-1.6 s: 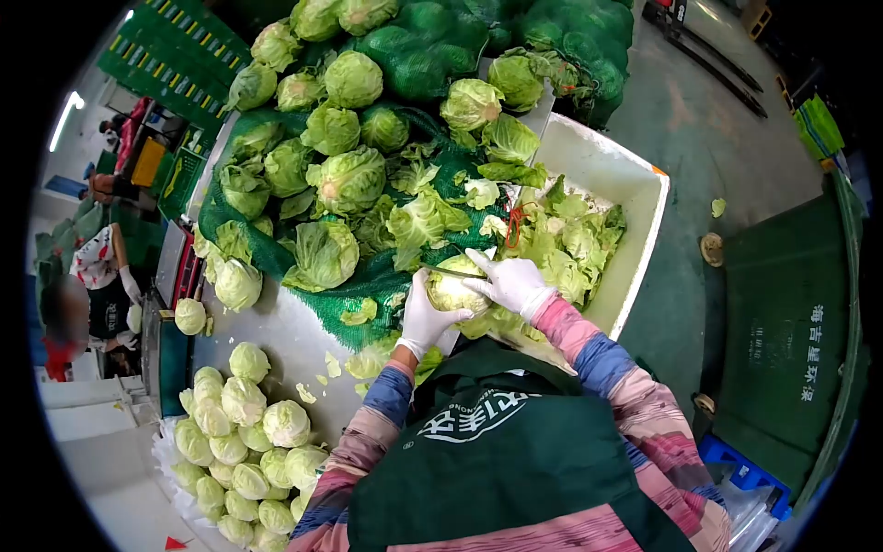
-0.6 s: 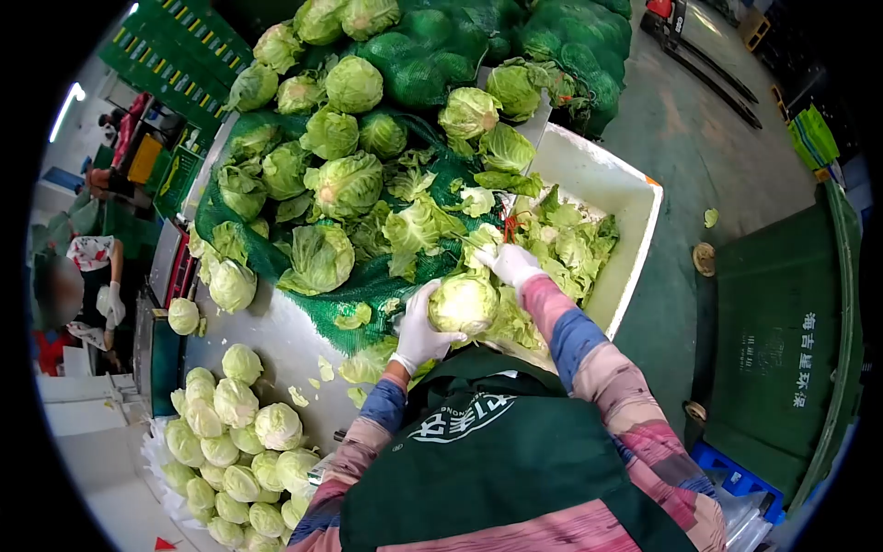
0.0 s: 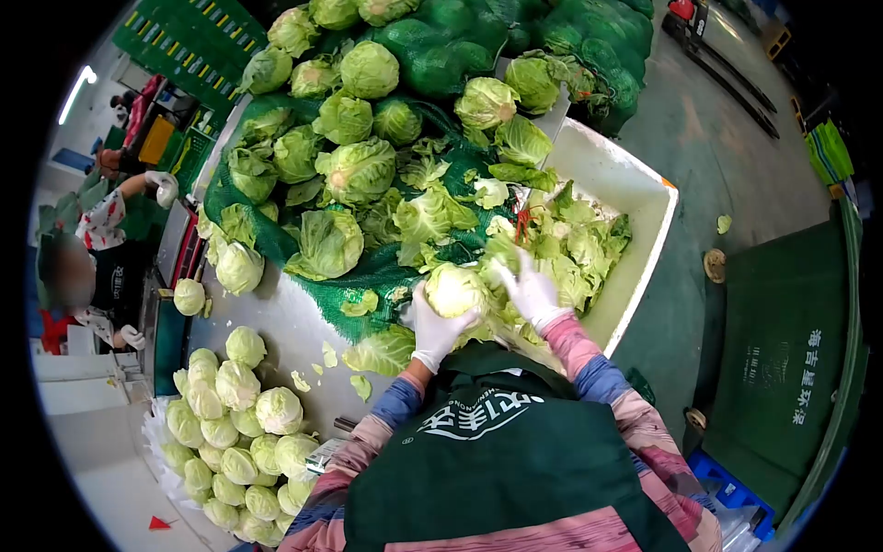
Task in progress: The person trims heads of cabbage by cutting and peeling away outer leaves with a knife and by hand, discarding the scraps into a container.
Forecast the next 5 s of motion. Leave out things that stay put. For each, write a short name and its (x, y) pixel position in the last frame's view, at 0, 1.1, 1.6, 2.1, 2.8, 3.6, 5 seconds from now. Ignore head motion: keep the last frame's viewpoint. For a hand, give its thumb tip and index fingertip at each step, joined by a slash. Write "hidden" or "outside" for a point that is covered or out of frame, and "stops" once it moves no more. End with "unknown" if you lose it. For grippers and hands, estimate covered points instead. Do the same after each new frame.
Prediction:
knife with wooden handle: (516, 259) hidden hidden (472, 261) (487, 238) (504, 230) (579, 210)
pale green cabbage: (457, 291) (437, 304) (437, 289) (431, 290) (415, 290) (424, 288) (418, 280)
left hand: (473, 309)/(428, 281) (439, 322)/(415, 290) (431, 291)/(414, 294) (419, 286)/(403, 284) (367, 296)/(407, 275) (370, 290)/(412, 268) (387, 288)/(409, 266)
right hand: (499, 272)/(515, 252) (463, 285)/(474, 273) (444, 287)/(473, 271) (471, 291)/(482, 275) (477, 268)/(487, 255) (497, 272)/(507, 232) (588, 207)/(561, 242)

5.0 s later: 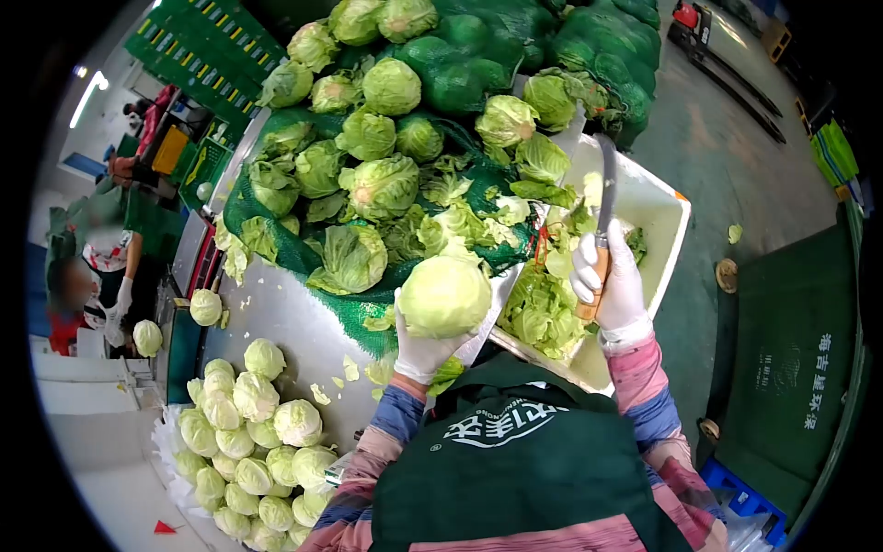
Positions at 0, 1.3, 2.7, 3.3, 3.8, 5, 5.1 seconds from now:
knife with wooden handle: (604, 228) (486, 250) (503, 297) (557, 253) (507, 273) (488, 263) (472, 265)
pale green cabbage: (444, 295) (243, 260) stops
green cabbage: (353, 257) (409, 258) (476, 311) (479, 289) (485, 286) (463, 303) (461, 305)
left hand: (417, 303)/(436, 282) (423, 278)/(384, 245) (488, 337)/(446, 287) (478, 293)/(445, 282) (490, 293)/(454, 272) (453, 302)/(431, 283) (454, 310)/(430, 284)
right hand: (612, 225)/(588, 258) (475, 274)/(481, 264) (512, 308)/(517, 304) (542, 272)/(553, 257) (506, 282)/(508, 253) (486, 282)/(504, 255) (478, 275)/(488, 269)

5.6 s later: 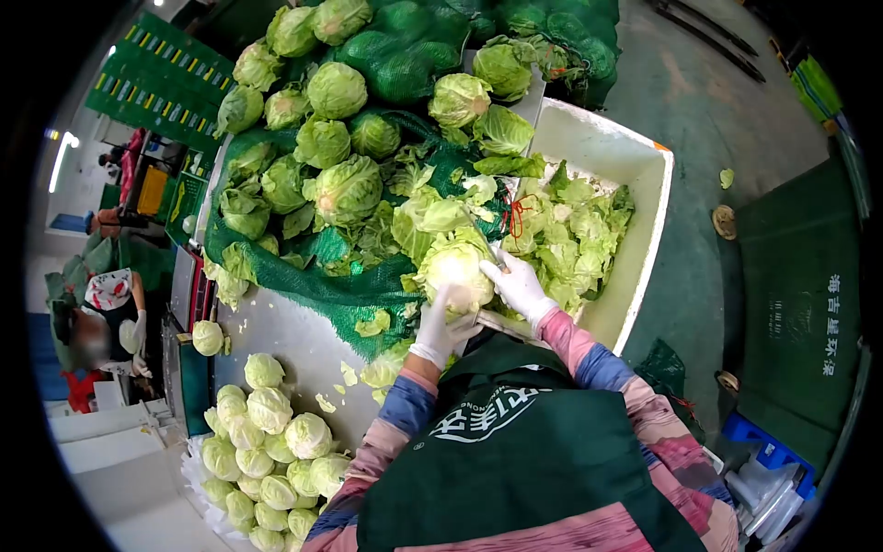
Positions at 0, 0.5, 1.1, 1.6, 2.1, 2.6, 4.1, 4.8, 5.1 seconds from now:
knife with wooden handle: (486, 241) (462, 268) (525, 226) (518, 216) (510, 205) (481, 231) (553, 202) (492, 294) (511, 260)
green cabbage: (457, 276) (458, 269) (450, 266) (451, 235) (463, 238) (430, 263) (356, 309) (216, 309) (216, 309)
large leafy green cabbage: (348, 190) (348, 190) (348, 190) (348, 190) (348, 190) (348, 190) (348, 190) (346, 191) (362, 204)
left hand: (449, 284)/(449, 286) (472, 292)/(440, 245) (448, 278)/(430, 252) (451, 250)/(431, 237) (460, 237)/(424, 242) (431, 265)/(404, 255) (347, 321)/(368, 296) (300, 194)/(306, 198) (352, 206)/(328, 201)
right hand: (479, 269)/(490, 248) (472, 278)/(476, 242) (517, 243)/(530, 233) (460, 255)/(487, 228) (497, 224)/(509, 225) (486, 245)/(489, 235) (548, 247)/(552, 244) (491, 311)/(500, 296) (502, 279)/(508, 271)

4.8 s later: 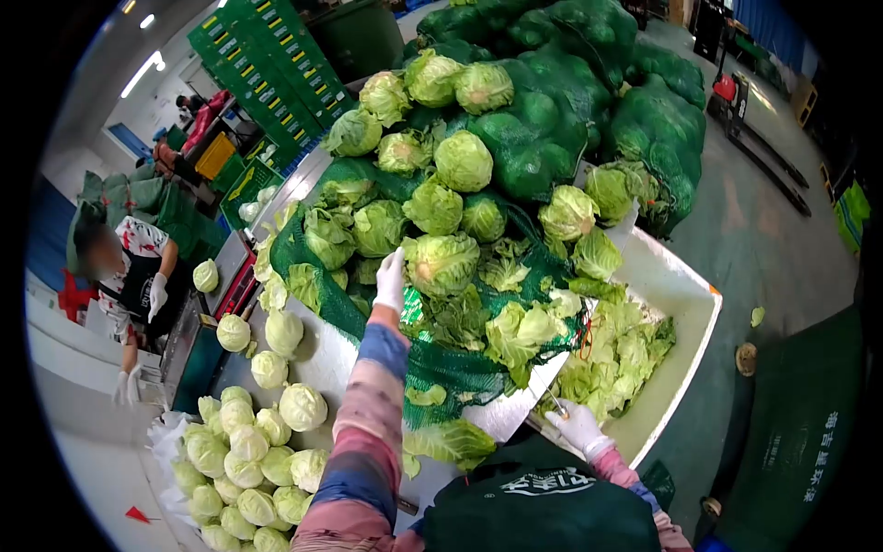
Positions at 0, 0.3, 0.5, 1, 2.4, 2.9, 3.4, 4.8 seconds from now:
knife with wooden handle: (552, 400) (580, 377) (548, 317) (538, 319) (548, 412) (545, 412) (565, 388) (611, 363)
large leafy green cabbage: (440, 262) (455, 281) (481, 321) (498, 346) (516, 416) (514, 415) (525, 390) (522, 383)
left hand: (399, 250)/(398, 252) (453, 284)/(425, 267) (482, 356)/(445, 323) (480, 360)/(469, 348) (527, 435)/(481, 398) (526, 430)/(481, 394) (524, 410)/(492, 369) (534, 408)/(487, 361)
right hand: (548, 415)/(556, 402) (569, 392)/(572, 384) (534, 340)/(542, 329) (526, 327)/(535, 321) (557, 431)/(560, 419) (550, 426)/(558, 418) (566, 406)/(568, 376) (596, 375)/(601, 369)

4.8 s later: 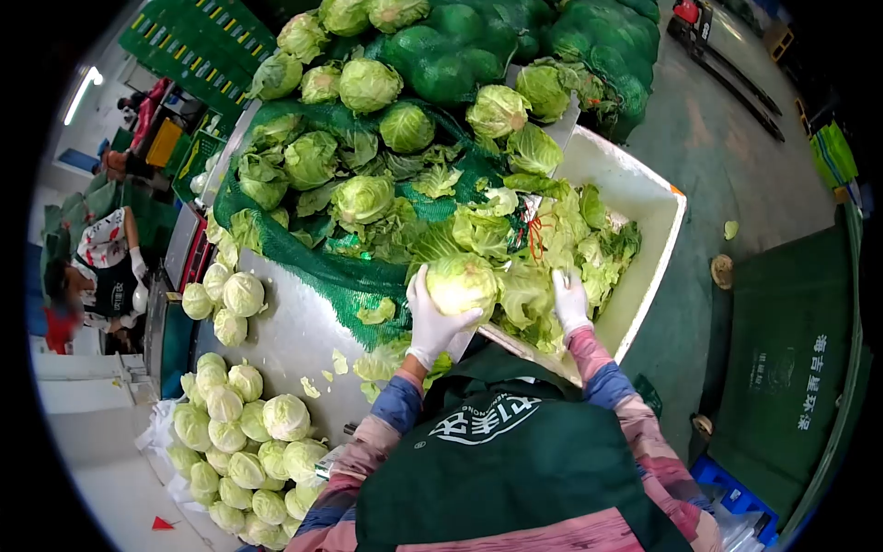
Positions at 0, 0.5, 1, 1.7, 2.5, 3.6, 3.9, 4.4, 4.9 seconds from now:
knife with wooden handle: (563, 262) (471, 268) (518, 247) (483, 268) (535, 247) (478, 260) (516, 260) (464, 285) (514, 249)
large leafy green cabbage: (462, 287) (469, 274) (461, 286) (482, 270) (477, 289) (461, 294) (465, 295) (469, 289) (472, 300)
left hand: (477, 312)/(420, 267) (488, 298)/(438, 254) (472, 309)/(422, 266) (492, 303)/(459, 247) (487, 320)/(443, 277) (473, 326)/(426, 279) (473, 330)/(428, 279) (484, 319)/(438, 272) (486, 331)/(437, 289)
right hand: (548, 275)/(554, 269) (482, 282)/(487, 243) (508, 259)/(519, 232) (495, 289)/(512, 257) (528, 253)/(530, 254) (482, 281)/(499, 260) (502, 266)/(520, 253) (481, 298)/(487, 257) (503, 258)/(509, 247)

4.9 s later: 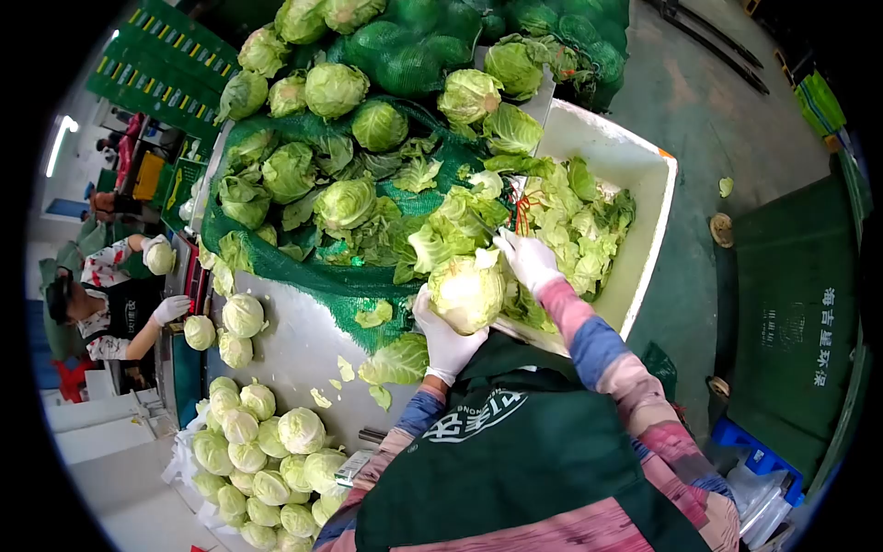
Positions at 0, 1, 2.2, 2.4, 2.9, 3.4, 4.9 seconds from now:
knife with wooden handle: (502, 235) (448, 277) hidden hidden (469, 249) hidden (452, 259)
large leafy green cabbage: (465, 293) (450, 290) (472, 273) (462, 278) (460, 267) (457, 268) (452, 265)
left hand: (484, 322)/(428, 286) (466, 324)/(417, 279) (483, 295)/(435, 257) (469, 299)/(423, 274) (483, 281)/(432, 250) (460, 282)/(417, 259) (474, 289)/(416, 251)
right hand: (492, 245)/(497, 233) (469, 282)/(473, 251) (502, 231)/(508, 225) (505, 229)/(511, 225) (480, 261)/(483, 227) (513, 238)/(520, 237) (466, 272)/(483, 241)

